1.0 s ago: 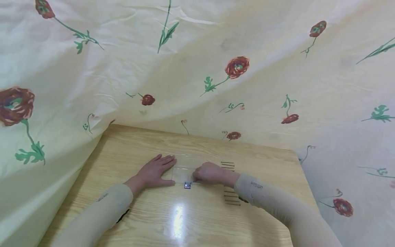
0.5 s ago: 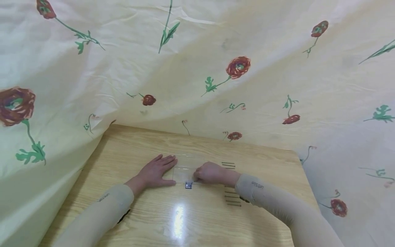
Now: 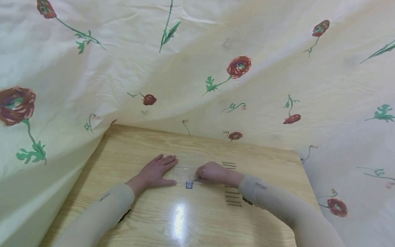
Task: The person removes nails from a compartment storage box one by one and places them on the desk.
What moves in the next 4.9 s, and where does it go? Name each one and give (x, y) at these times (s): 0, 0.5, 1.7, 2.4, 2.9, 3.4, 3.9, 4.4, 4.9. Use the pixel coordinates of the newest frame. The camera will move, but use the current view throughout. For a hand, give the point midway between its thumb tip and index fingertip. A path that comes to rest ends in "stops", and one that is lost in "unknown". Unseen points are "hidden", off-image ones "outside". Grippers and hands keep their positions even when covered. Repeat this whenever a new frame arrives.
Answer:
dark metal nail: hidden (201, 172) (233, 195) (235, 208) stops
right hand: (205, 181) (208, 174) (241, 198) (242, 209) (239, 204) (222, 179) (210, 173) (206, 176) (205, 178)

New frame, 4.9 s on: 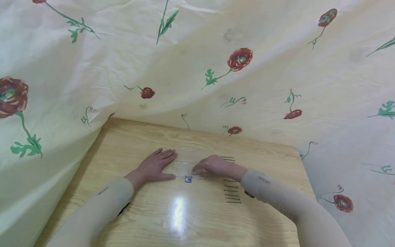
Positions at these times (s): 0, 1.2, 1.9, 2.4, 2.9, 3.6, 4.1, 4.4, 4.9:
dark metal nail: (198, 174) (197, 174) (198, 172) (202, 165) (223, 171) (230, 191) (233, 206) stops
right hand: (203, 174) (202, 175) (201, 174) (208, 167) (228, 174) (237, 198) (238, 208) stops

